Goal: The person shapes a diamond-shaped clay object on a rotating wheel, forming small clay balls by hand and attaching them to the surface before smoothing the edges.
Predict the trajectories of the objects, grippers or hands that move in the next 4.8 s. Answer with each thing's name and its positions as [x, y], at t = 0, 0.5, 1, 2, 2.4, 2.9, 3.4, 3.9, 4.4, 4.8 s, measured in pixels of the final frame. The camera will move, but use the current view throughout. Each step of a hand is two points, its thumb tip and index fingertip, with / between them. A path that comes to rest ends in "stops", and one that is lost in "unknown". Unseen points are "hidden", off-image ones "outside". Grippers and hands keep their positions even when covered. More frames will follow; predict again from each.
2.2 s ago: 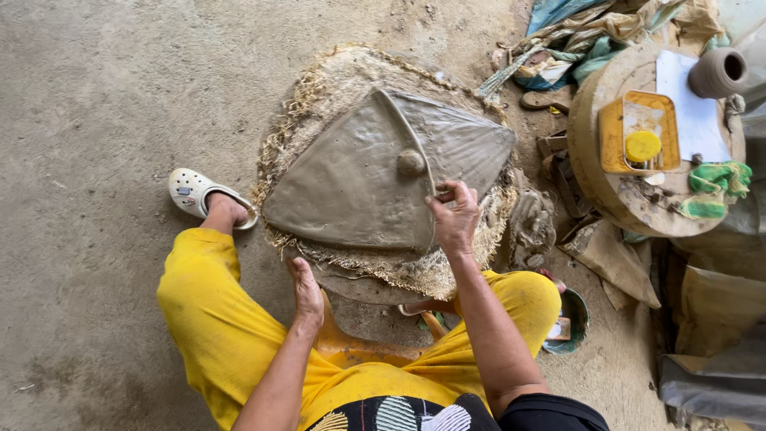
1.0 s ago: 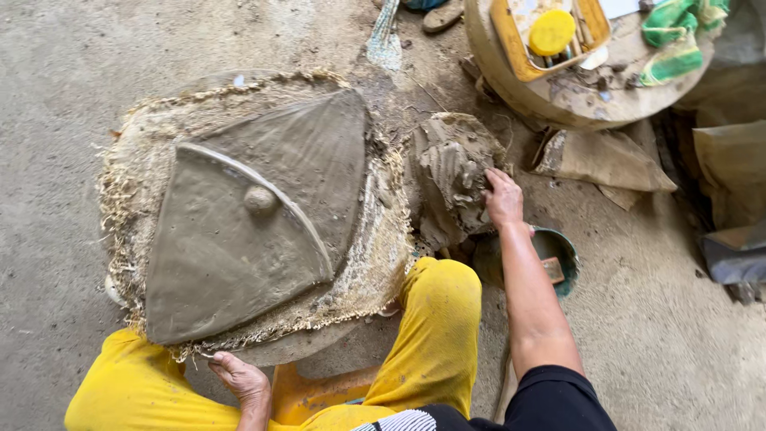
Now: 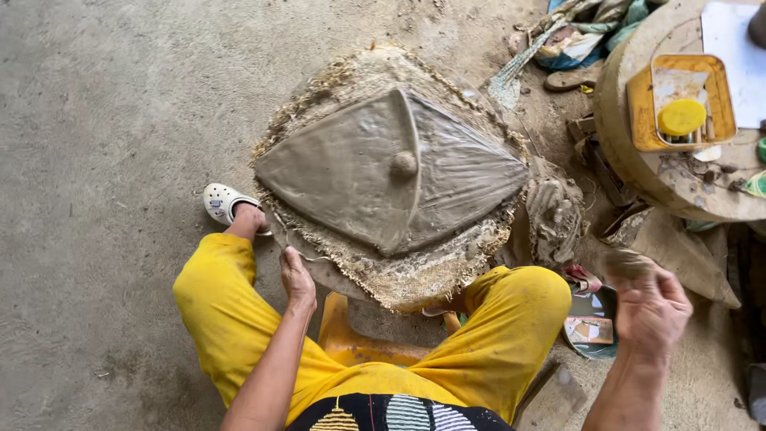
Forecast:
diamond-shaped clay slab: [390, 171] [379, 176] [384, 180] [379, 190] stops
burlap-covered pottery wheel: [390, 182] [380, 186] [385, 193] [375, 200] stops
small clay ball: [625, 269] [392, 267] [414, 269] [378, 300] [378, 297] [379, 311] [382, 308] [381, 323] [376, 325] [328, 301]
left hand: [289, 250]/[294, 247] [337, 297]/[320, 277] [350, 270]/[305, 256] [377, 302]/[377, 282] [385, 316]/[367, 273] [382, 315]/[382, 291] [381, 324]/[378, 291] [384, 342]/[381, 311] [378, 337]/[381, 318] [317, 303]/[328, 297]
right hand: [646, 266]/[641, 266] [408, 268]/[394, 260] [424, 277]/[420, 259] [388, 310]/[390, 285] [391, 304]/[389, 281] [389, 310]/[388, 290] [395, 308]/[387, 292] [396, 314]/[390, 305] [395, 325]/[391, 315] [475, 239]/[472, 232]

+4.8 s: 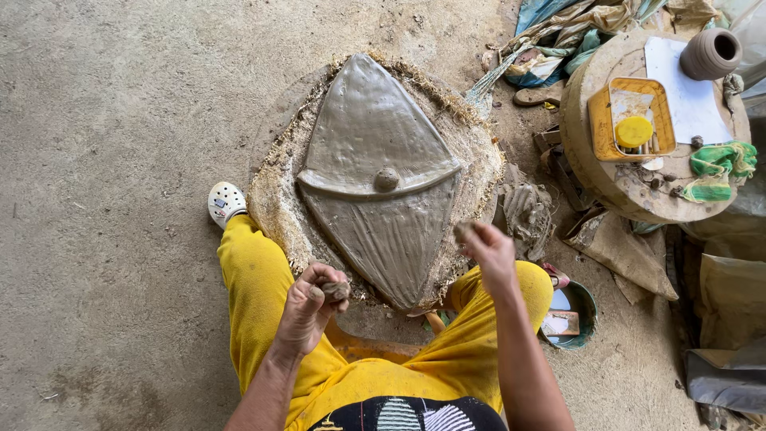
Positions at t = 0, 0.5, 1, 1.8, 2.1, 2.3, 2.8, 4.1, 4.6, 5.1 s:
small clay ball: [334, 290] [334, 292] [377, 291] [399, 320] [400, 326] [419, 325] [409, 337] [408, 346] [419, 337] [403, 338]
small clay ball: [464, 232] [470, 203] [465, 208] stops
left hand: [324, 291]/[333, 286] [339, 281]/[336, 260] [358, 264]/[386, 236] [384, 285]/[366, 216] [378, 310]/[379, 229] [397, 331]/[394, 245] [398, 318]/[362, 238] [385, 317]/[377, 245] [401, 331]/[400, 246] [374, 305]/[379, 237]
right hand: [467, 232]/[463, 226] [483, 187]/[495, 182] [385, 292]/[392, 231] [437, 337]/[434, 258] [441, 337]/[440, 257] [454, 315]/[461, 239] [445, 376]/[460, 290] [441, 389]/[448, 305] [452, 335]/[474, 264] [432, 349]/[438, 270]

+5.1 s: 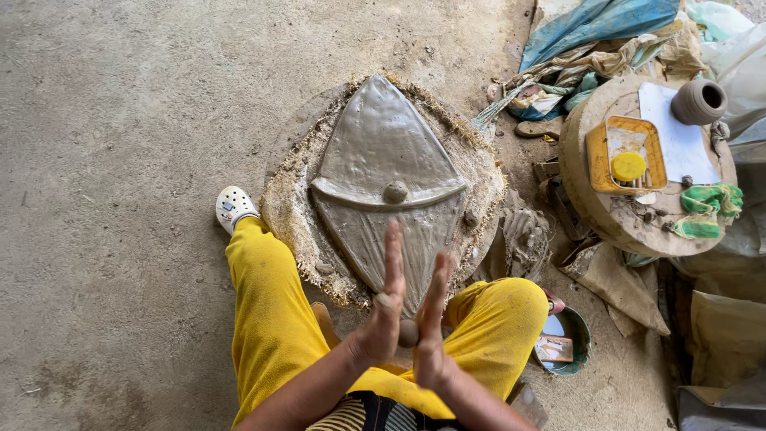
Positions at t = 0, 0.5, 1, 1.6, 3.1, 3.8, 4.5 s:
small clay ball: [408, 333] [405, 322] [336, 257] [376, 249] stops
small clay ball: [470, 218] [470, 218] [470, 218] [473, 217] [433, 325] [440, 332] [426, 324]
left hand: [382, 300]/[389, 238] [370, 275]/[419, 264] [354, 265]/[336, 239] [389, 253]/[370, 222] [407, 300]/[402, 223] [433, 333]/[416, 240] [407, 276]/[404, 219]
right hand: [435, 345]/[445, 271] [424, 298]/[447, 240] [485, 237]/[504, 211] [468, 229]/[468, 209] [464, 383]/[469, 291] [475, 376]/[489, 299] [444, 361]/[459, 287]

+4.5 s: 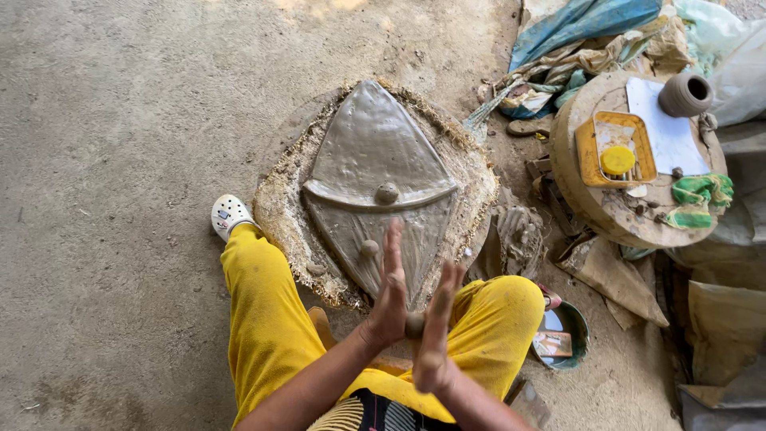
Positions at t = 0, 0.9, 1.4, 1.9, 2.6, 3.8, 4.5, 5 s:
small clay ball: [414, 323] [409, 307] [400, 303] [394, 255] [385, 254] stops
larger clay lump: hidden hidden hidden hidden hidden hidden [527, 238] [416, 283]
small pink smoothing cloth: [551, 298] [551, 298] [551, 298] [551, 298] [565, 272] hidden [546, 302] [546, 302]
left hand: [398, 277]/[393, 220] [384, 277]/[418, 260] [369, 272]/[390, 264] [335, 275]/[335, 253] [264, 252]/[233, 236] [286, 257]/[263, 249] [300, 271]/[264, 249] [404, 257]/[417, 248]
right hand: [436, 359]/[448, 286] [419, 295]/[438, 237] [403, 312]/[396, 289] [389, 260]/[391, 248] [568, 282]/[585, 275] [511, 238]/[513, 233] [529, 241]/[530, 231] [418, 303]/[440, 273]

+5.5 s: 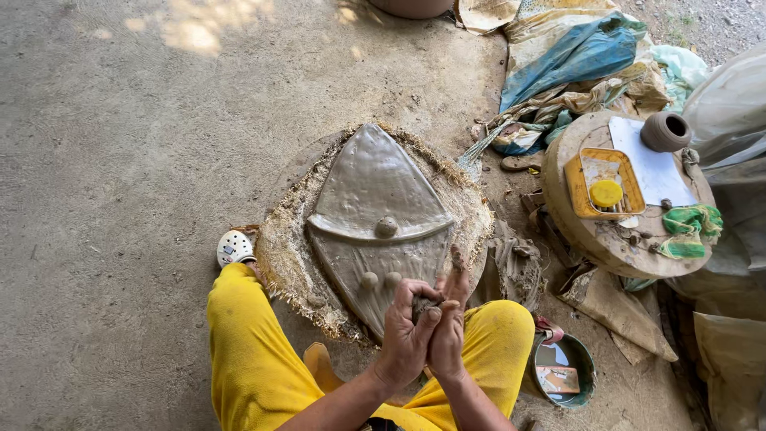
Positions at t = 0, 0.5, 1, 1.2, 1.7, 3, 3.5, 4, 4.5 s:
larger clay lump: [425, 309] [419, 319] [430, 336] [426, 330] [416, 324] [438, 339] [428, 332] [413, 324] [419, 302]
left hand: [435, 308]/[434, 293] [416, 294]/[414, 256] [414, 323]/[433, 276] [422, 317]/[408, 268] [404, 296]/[409, 262] [445, 328]/[423, 256] [433, 405]/[422, 296] [393, 320]/[386, 239] [393, 315]/[389, 241]
right hand: [464, 304]/[466, 263] [435, 312]/[454, 269] [456, 321]/[470, 268] [455, 347]/[479, 288] [429, 342]/[453, 285] [483, 354]/[486, 276] [440, 330]/[481, 269] [435, 329]/[461, 276] [434, 335]/[465, 252]

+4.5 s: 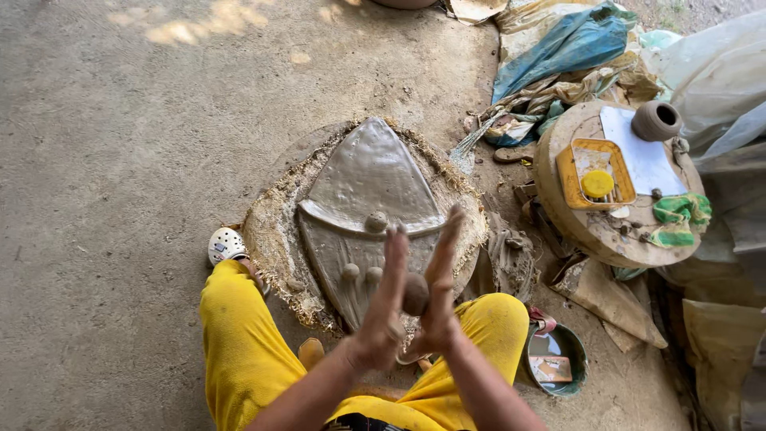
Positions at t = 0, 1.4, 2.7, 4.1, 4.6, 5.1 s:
larger clay lump: [414, 295] [399, 286] [405, 282] [438, 293] [406, 300] [431, 309]
left hand: [387, 308]/[384, 233] [393, 285]/[399, 262] [403, 256]/[413, 245] [434, 316]/[418, 249] [396, 257]/[376, 189] [400, 303]/[391, 235]
right hand: [429, 328]/[460, 244] [402, 303]/[413, 276] [487, 240]/[515, 207] [487, 286]/[493, 215] [470, 295]/[465, 244] [481, 308]/[501, 235]

